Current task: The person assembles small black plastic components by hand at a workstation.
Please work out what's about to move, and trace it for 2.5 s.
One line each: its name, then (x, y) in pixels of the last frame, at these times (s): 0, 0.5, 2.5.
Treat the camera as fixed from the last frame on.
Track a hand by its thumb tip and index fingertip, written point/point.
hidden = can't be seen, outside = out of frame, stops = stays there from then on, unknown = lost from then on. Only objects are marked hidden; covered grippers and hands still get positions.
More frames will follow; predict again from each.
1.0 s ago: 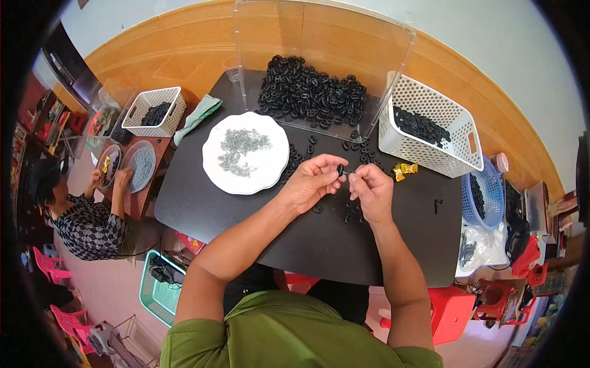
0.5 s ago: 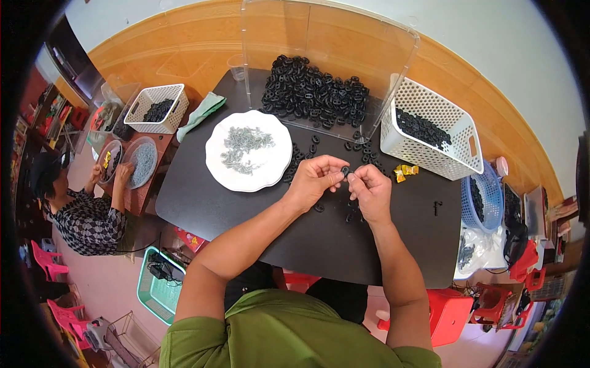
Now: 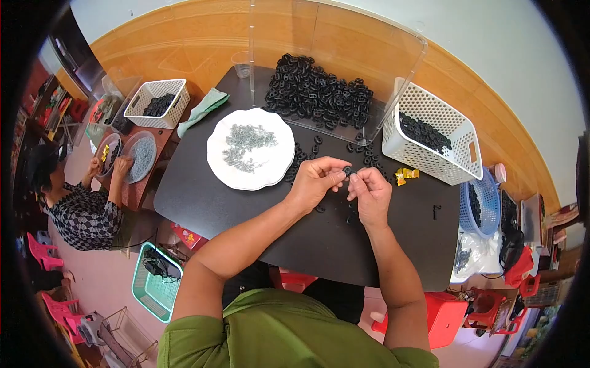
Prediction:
small black plastic clip: (348, 170) (348, 172) (413, 149)
left hand: (344, 174)/(349, 166) (344, 175)/(347, 171) (358, 208)/(352, 203)
right hand: (354, 176)/(354, 180) (351, 179)/(352, 183) (410, 156)/(414, 143)

